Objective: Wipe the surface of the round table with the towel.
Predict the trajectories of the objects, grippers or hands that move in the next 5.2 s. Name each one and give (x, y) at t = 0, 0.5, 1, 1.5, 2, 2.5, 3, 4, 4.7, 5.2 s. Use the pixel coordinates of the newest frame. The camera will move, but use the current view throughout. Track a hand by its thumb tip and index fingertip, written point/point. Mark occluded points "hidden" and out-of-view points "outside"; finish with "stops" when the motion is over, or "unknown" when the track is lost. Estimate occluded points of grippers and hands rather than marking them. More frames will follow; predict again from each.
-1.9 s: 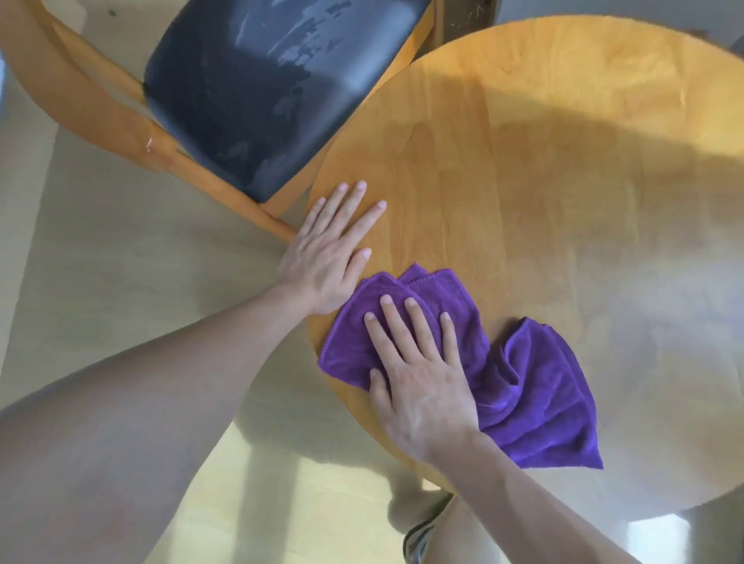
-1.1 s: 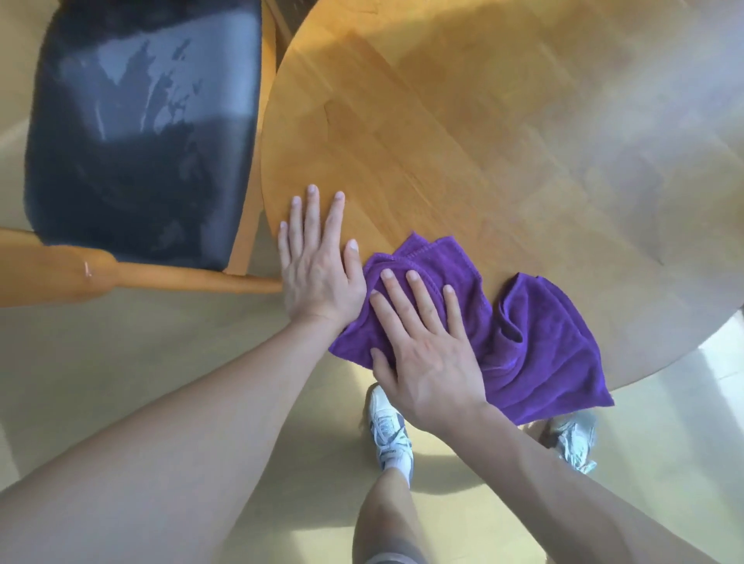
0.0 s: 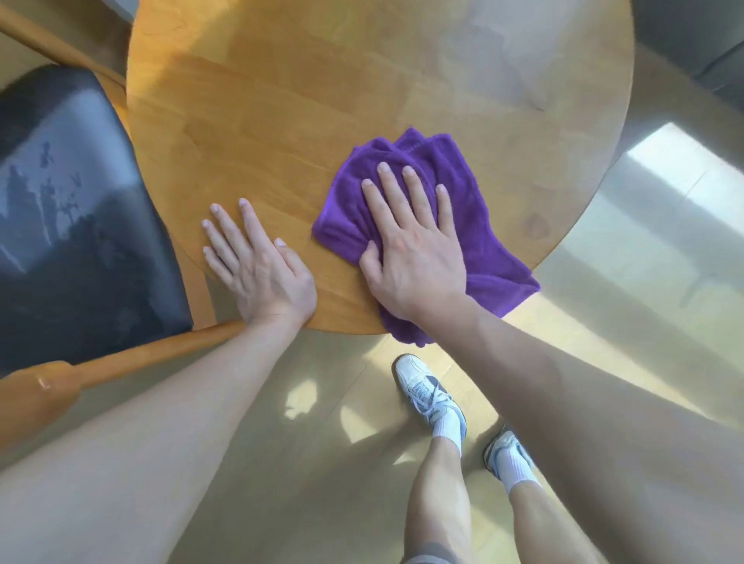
purple towel: (423, 235) (409, 248) (385, 259) (403, 265) (448, 231) (504, 195) (537, 118) (507, 128) (547, 115) (531, 105)
left hand: (272, 247)/(234, 204) (272, 246)/(234, 204) (272, 247)/(234, 203) (273, 247)/(235, 205) (272, 249)/(233, 206) (275, 253)/(235, 206) (408, 213)/(384, 153) stops
right hand: (375, 240)/(378, 182) (371, 271)/(359, 218) (354, 288)/(346, 230) (377, 303)/(357, 254) (403, 241)/(418, 180) (469, 202)/(465, 140) (494, 142)/(462, 86) (456, 103)/(458, 41) (497, 102)/(501, 40) (510, 134)/(463, 94)

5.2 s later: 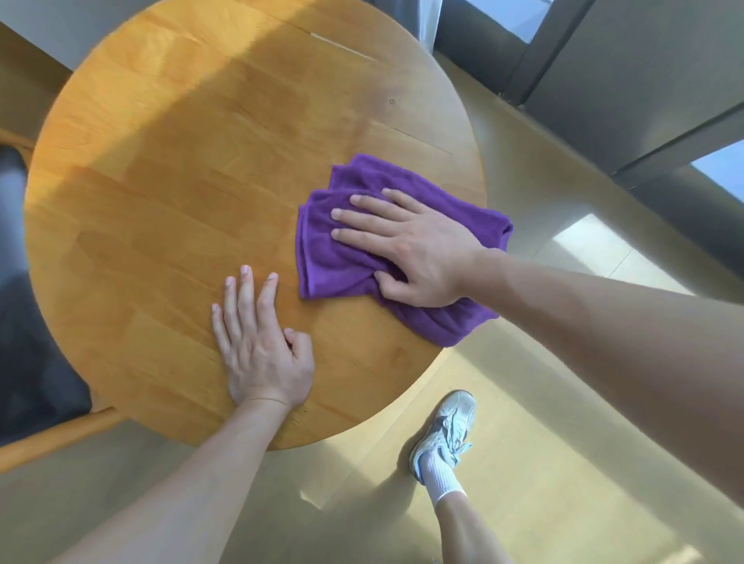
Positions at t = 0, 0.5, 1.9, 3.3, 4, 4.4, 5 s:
purple towel: (401, 247) (372, 303) (402, 261) (410, 208) (416, 144) (377, 173) (373, 163)
left hand: (286, 334)/(265, 275) (286, 338)/(262, 284) (286, 337)/(263, 277) (323, 220)/(291, 165) (324, 220)/(292, 162) (325, 226)/(294, 169) (331, 231)/(298, 171)
right hand: (381, 272)/(342, 229) (338, 317)/(320, 265) (355, 232)/(349, 177) (373, 206)/(338, 162) (375, 109)/(367, 56) (338, 146)/(313, 103) (335, 146)/(306, 104)

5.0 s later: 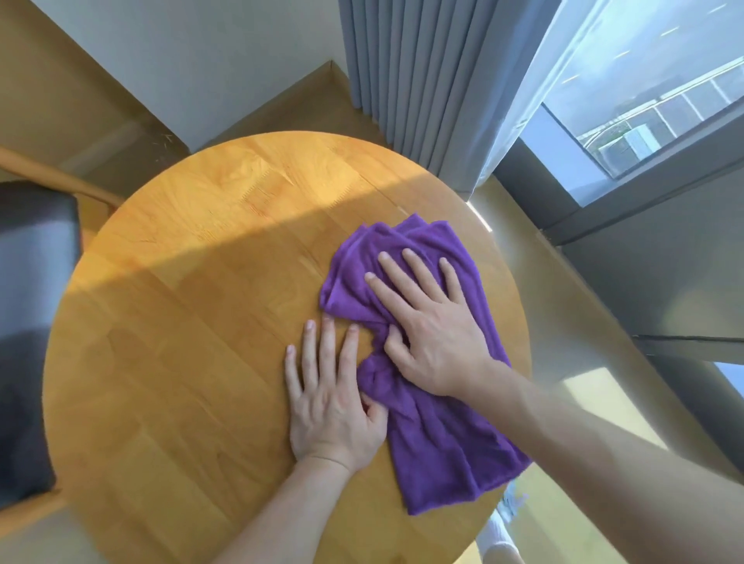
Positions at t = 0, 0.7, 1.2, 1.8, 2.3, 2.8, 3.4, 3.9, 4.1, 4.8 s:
purple towel: (424, 355) (466, 355) (418, 320) (428, 310) (443, 293) (458, 320) (453, 300) (439, 315) (433, 280) (393, 294)
left hand: (364, 402)/(346, 327) (361, 396)/(345, 324) (359, 395)/(343, 326) (361, 396)/(345, 325) (362, 396)/(347, 321) (362, 394)/(347, 321) (362, 395)/(346, 324) (361, 398)/(348, 326) (362, 395)/(346, 324) (311, 345)/(279, 304)
right hand: (392, 326)/(373, 274) (455, 375)/(424, 323) (370, 292)/(371, 236) (373, 292)/(374, 235) (400, 263)/(395, 208) (417, 295)/(399, 241) (421, 272)/(406, 218) (418, 294)/(375, 249) (394, 241)/(382, 193) (362, 277)/(315, 257)

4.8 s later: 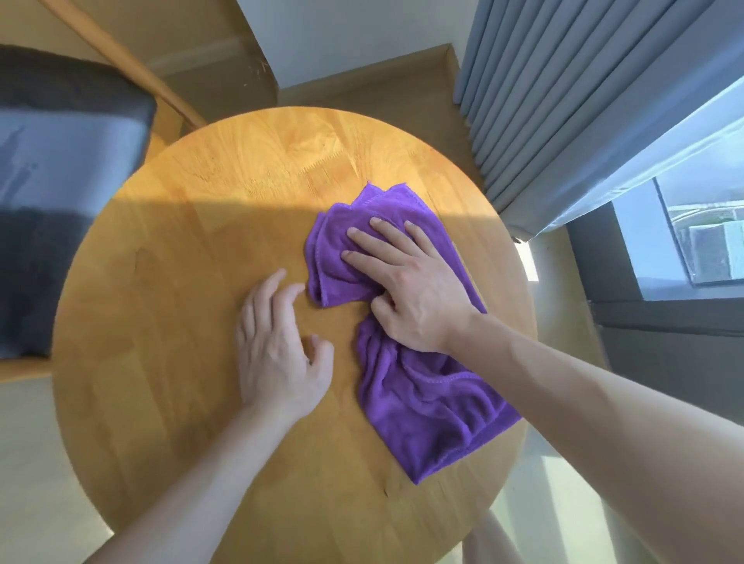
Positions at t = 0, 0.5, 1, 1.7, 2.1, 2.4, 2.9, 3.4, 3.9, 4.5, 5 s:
purple towel: (409, 326) (398, 261) (443, 272) (429, 274) (389, 284) (421, 263) (399, 265) (356, 260) (399, 243) (351, 257) (323, 245)
left hand: (311, 341)/(297, 288) (321, 306)/(287, 253) (320, 306)/(285, 254) (317, 306)/(286, 253) (316, 309)/(293, 268) (319, 306)/(287, 253) (316, 307)/(289, 260) (320, 307)/(291, 257) (321, 307)/(290, 254) (325, 311)/(294, 254) (319, 307)/(274, 257)
right hand: (385, 298)/(349, 256) (353, 215)/(354, 157) (422, 242)/(409, 188) (417, 254)/(372, 212) (334, 278)/(308, 224) (395, 247)/(351, 203) (373, 243)/(323, 215) (310, 233)/(290, 197) (371, 209)/(352, 158) (316, 232)/(286, 187) (280, 224)/(241, 183)

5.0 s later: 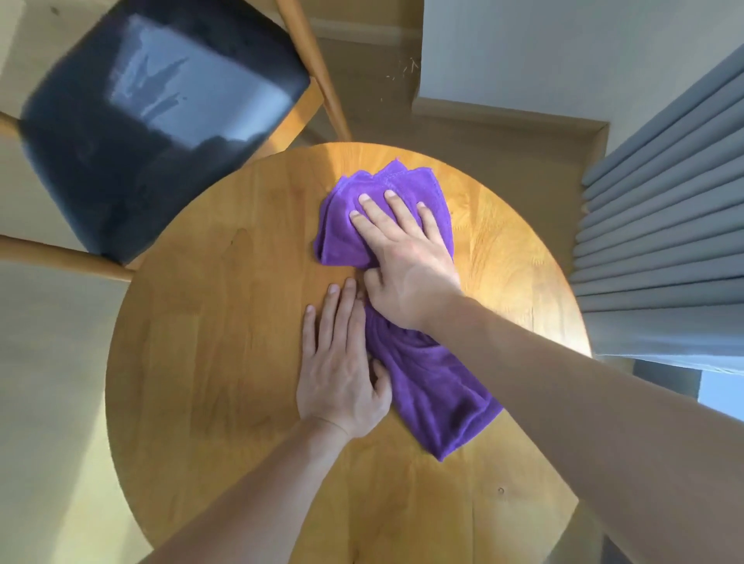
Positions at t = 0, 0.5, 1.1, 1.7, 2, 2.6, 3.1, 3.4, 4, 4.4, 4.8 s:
purple towel: (405, 305) (436, 269) (439, 256) (404, 262) (372, 255) (400, 278) (378, 266) (376, 325) (302, 285) (337, 303) (284, 283)
left hand: (373, 361)/(354, 292) (374, 362)/(356, 294) (365, 360)/(341, 297) (366, 361)/(343, 300) (367, 362)/(344, 310) (364, 362)/(341, 299) (301, 350)/(271, 309) (281, 353)/(254, 313) (284, 350)/(248, 313) (283, 355)/(253, 311) (283, 354)/(239, 314)
right hand: (375, 268)/(357, 212) (385, 207)/(383, 147) (400, 210)/(379, 154) (370, 226)/(332, 194) (311, 224)/(291, 179) (354, 253)/(329, 216) (321, 235)/(301, 193) (312, 318)/(282, 281) (240, 270)/(215, 238) (265, 284)/(237, 244) (205, 265)/(181, 230)

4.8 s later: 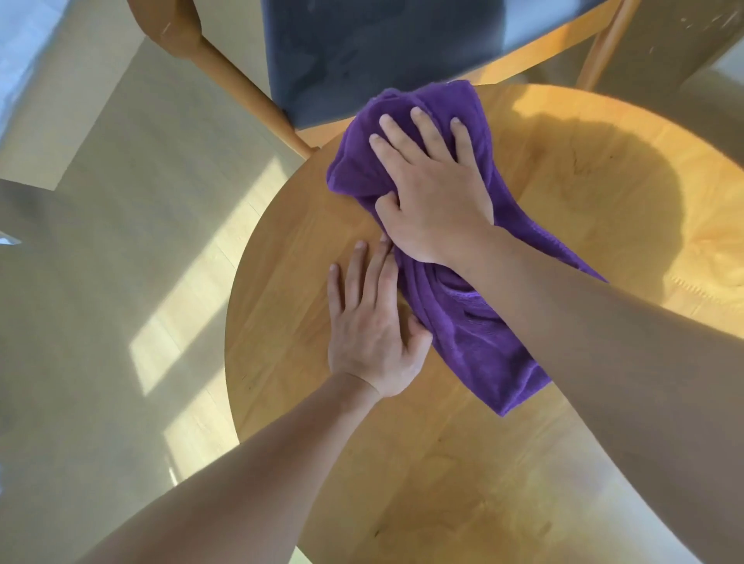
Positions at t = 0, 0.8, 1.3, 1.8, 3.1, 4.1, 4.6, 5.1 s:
purple towel: (451, 247) (472, 274) (456, 266) (437, 274) (400, 267) (440, 264) (388, 382) (357, 349)
left hand: (413, 319)/(390, 252) (421, 320)/(398, 246) (415, 326)/(392, 248) (409, 321)/(375, 255) (346, 322)/(318, 297) (353, 332)/(325, 299) (330, 439)/(300, 408) (333, 437)/(303, 404)
right hand: (388, 187)/(381, 133) (415, 229)/(409, 165) (399, 227)/(402, 158) (363, 233)/(339, 181) (317, 258)/(276, 223) (392, 247)/(338, 237) (332, 420)/(287, 377) (288, 360)/(244, 320)

